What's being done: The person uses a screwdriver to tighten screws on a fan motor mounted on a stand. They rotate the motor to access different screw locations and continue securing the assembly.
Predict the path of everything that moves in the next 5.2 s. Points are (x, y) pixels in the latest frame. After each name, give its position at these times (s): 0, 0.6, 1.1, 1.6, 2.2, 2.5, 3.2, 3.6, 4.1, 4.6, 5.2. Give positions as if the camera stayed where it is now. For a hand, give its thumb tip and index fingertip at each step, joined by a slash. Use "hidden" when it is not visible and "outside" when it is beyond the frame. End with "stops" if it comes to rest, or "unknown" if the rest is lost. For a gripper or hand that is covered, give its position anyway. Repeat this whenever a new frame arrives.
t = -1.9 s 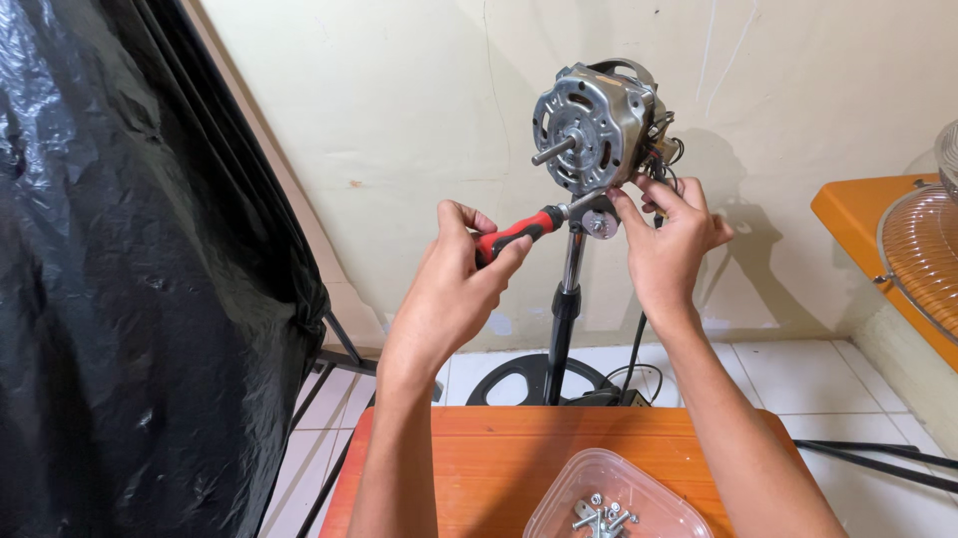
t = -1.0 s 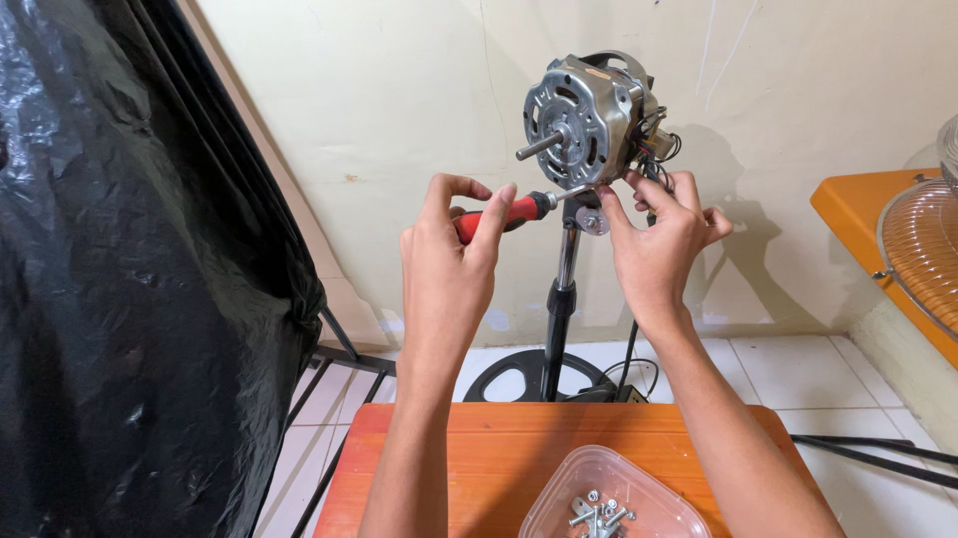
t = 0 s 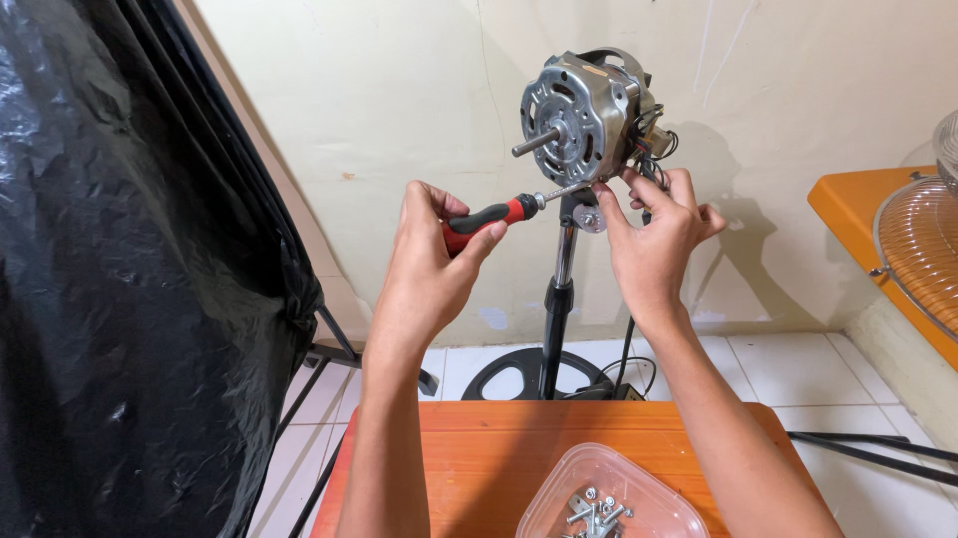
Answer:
red and black screwdriver: (516, 209) (515, 210) (519, 215) (526, 225) (524, 220) (520, 221) (523, 225) (529, 233) (525, 230) (536, 240) (539, 245)
left hand: (503, 216)/(452, 212) (502, 226)/(473, 225) (511, 238)/(490, 210) (537, 233)/(501, 219) (514, 211)/(489, 209) (520, 232)/(500, 216) (537, 228)/(529, 193) (528, 230)/(522, 207) (534, 231)/(528, 213) (554, 254)/(551, 222) (550, 243)/(558, 226)

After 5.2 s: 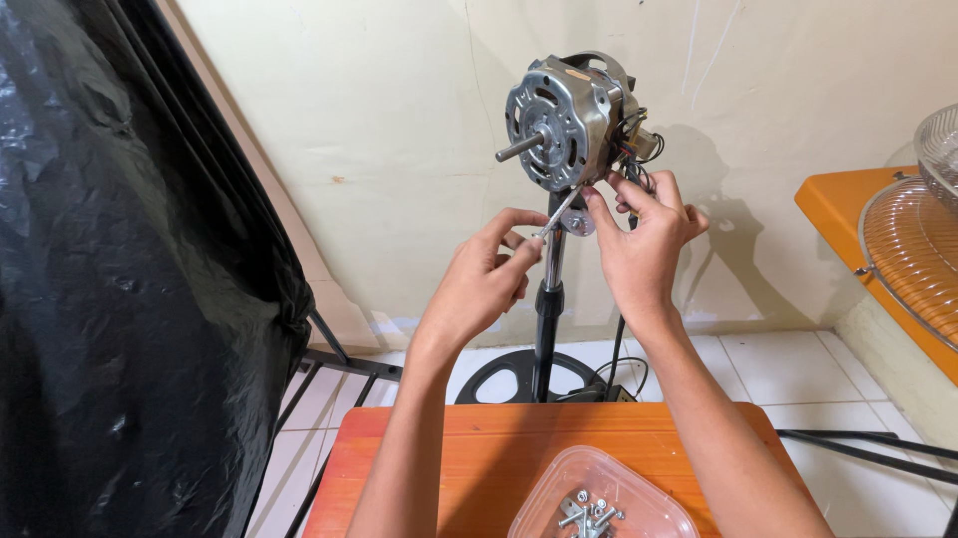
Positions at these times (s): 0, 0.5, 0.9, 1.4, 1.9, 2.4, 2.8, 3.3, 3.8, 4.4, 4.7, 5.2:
red and black screwdriver: (528, 247) (523, 241) (524, 247) (511, 227) (514, 239) (521, 241) (521, 241) (520, 241) (511, 231) (522, 240) (533, 245) (497, 234)
left hand: (539, 244)/(547, 227) (535, 240)/(536, 222) (544, 249)/(547, 207) (522, 234)/(524, 209) (533, 249)/(535, 214) (532, 223)/(538, 214) (535, 255)/(536, 210) (531, 237)/(506, 221) (512, 241)/(509, 216) (552, 236)/(554, 217) (574, 227)/(570, 210) (538, 204)/(538, 203)
right hand: (587, 198)/(601, 180) (586, 195)/(603, 177) (585, 196)/(602, 178) (582, 197)/(599, 177) (584, 199)/(598, 178) (584, 199)/(598, 176) (585, 198)/(601, 175) (586, 198)/(601, 175) (585, 198)/(601, 175) (589, 199)/(608, 173) (605, 215)/(609, 182) (577, 248)/(576, 195)

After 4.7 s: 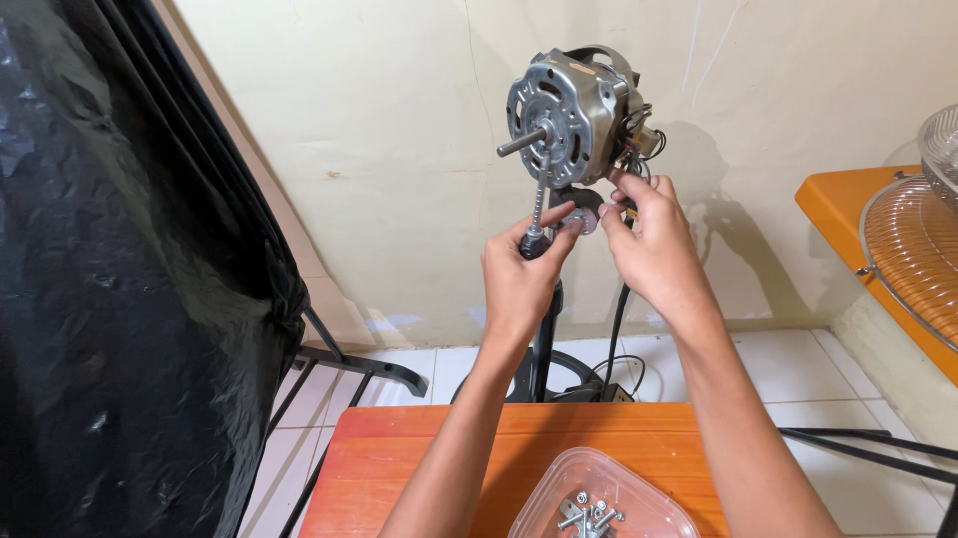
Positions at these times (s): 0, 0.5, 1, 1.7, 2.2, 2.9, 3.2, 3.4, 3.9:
red and black screwdriver: (533, 242) (496, 231) (498, 227) (502, 213) (515, 217) (519, 220) (520, 218) (518, 218) (513, 215)
silver fan motor: (576, 115) (557, 123) (557, 123) (555, 121) (563, 117) stops
left hand: (575, 224)/(570, 207) (538, 201)/(538, 200) (535, 195)/(537, 204) (534, 187)/(538, 203) (550, 185)/(553, 197) (555, 189)/(557, 198) (556, 186)/(554, 191) stops
right hand: (606, 212)/(610, 179) (577, 245)/(576, 192) (575, 240)/(573, 186) (579, 243)/(572, 190) (563, 226)/(589, 183) (599, 208)/(588, 181) (586, 226)/(592, 180) (586, 244)/(591, 219) (581, 234)/(562, 231)

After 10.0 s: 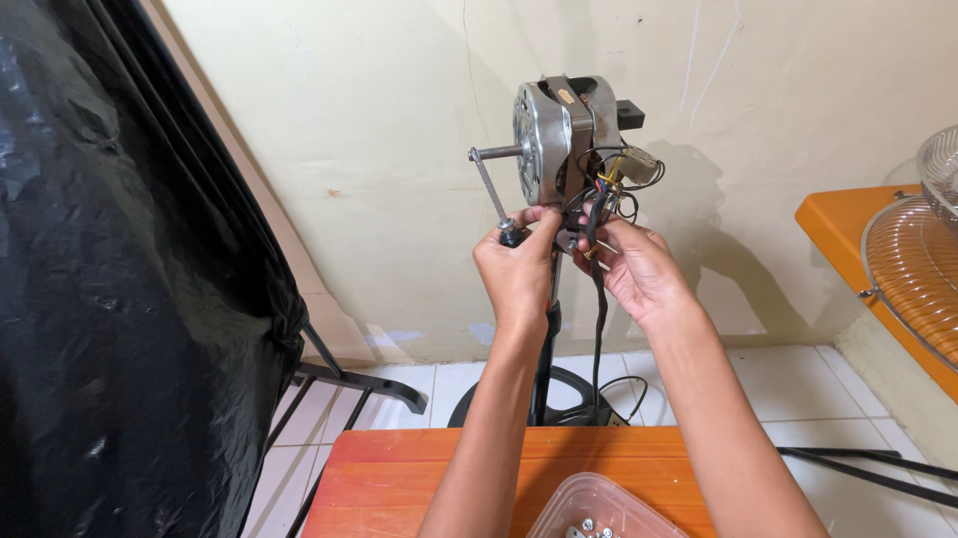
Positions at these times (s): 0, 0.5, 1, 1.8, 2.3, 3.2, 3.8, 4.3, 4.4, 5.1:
red and black screwdriver: (510, 235) (509, 236) (509, 234) (507, 236) (507, 230) (484, 260) (520, 241) stops
left hand: (553, 210)/(549, 214) (551, 213)/(550, 215) (552, 208)/(549, 213) (545, 210)/(548, 212) (534, 204)/(545, 219) (509, 261)/(519, 239) (561, 219)/(559, 217) (553, 214)/(557, 216) (553, 214)/(555, 215) (551, 211)/(547, 213)
right hand: (596, 214)/(587, 221) (598, 215)/(590, 219) (597, 218)/(588, 219) (593, 214)/(583, 220) (596, 212)/(587, 221) (603, 214)/(590, 220) (616, 207)/(603, 210) (614, 208)/(598, 212) (614, 209)/(598, 210) (603, 210)/(590, 213)

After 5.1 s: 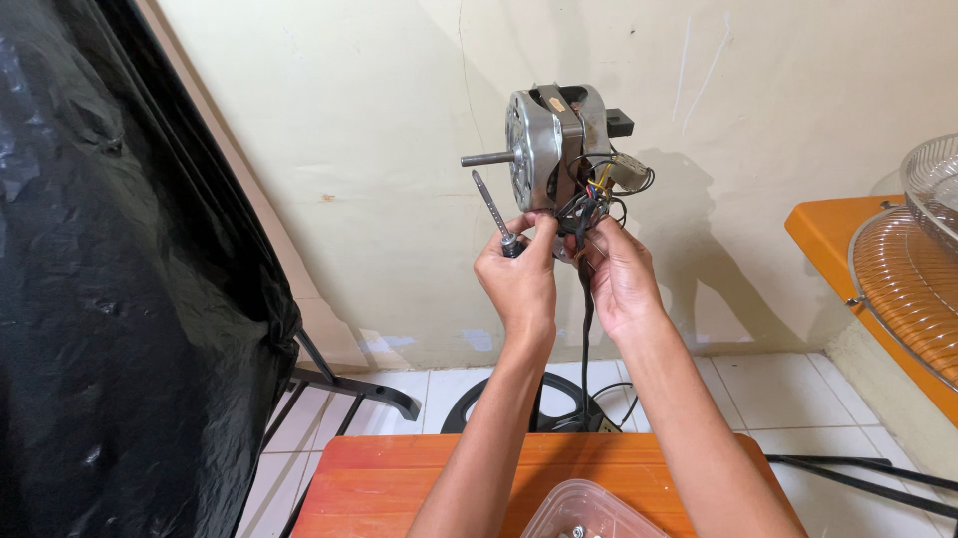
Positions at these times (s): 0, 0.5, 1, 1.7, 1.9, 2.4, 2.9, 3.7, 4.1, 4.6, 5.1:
red and black screwdriver: (512, 245) (503, 248) (473, 246) (554, 381) (559, 414) (575, 418) (591, 332) (492, 213) (490, 217) (503, 217) (510, 224)
silver fan motor: (561, 148) (568, 148) (612, 163) (612, 163) (612, 163) (612, 163) (612, 163) (588, 158) (595, 140) (590, 146) (587, 151)
long metal screw: hidden hidden (519, 214) (624, 429) (627, 478) (627, 457) hidden hidden hidden hidden hidden
left hand: (546, 215)/(542, 217) (533, 214)/(536, 219) (503, 212)/(506, 223) (605, 403)/(589, 398) (604, 449)/(586, 440) (605, 447)/(591, 422) (593, 340)/(583, 318) (493, 199)/(486, 190) (499, 209)/(487, 201) (530, 224)/(508, 192) (532, 230)/(525, 200)
right hand: (597, 215)/(585, 217) (598, 215)/(589, 219) (620, 241)/(642, 203) (626, 427)/(606, 408) (641, 476)/(621, 453) (626, 438)/(611, 424) (656, 279)/(625, 264) (546, 260)/(540, 217) (611, 206)/(606, 178) (604, 207)/(627, 163) (594, 206)/(598, 198)

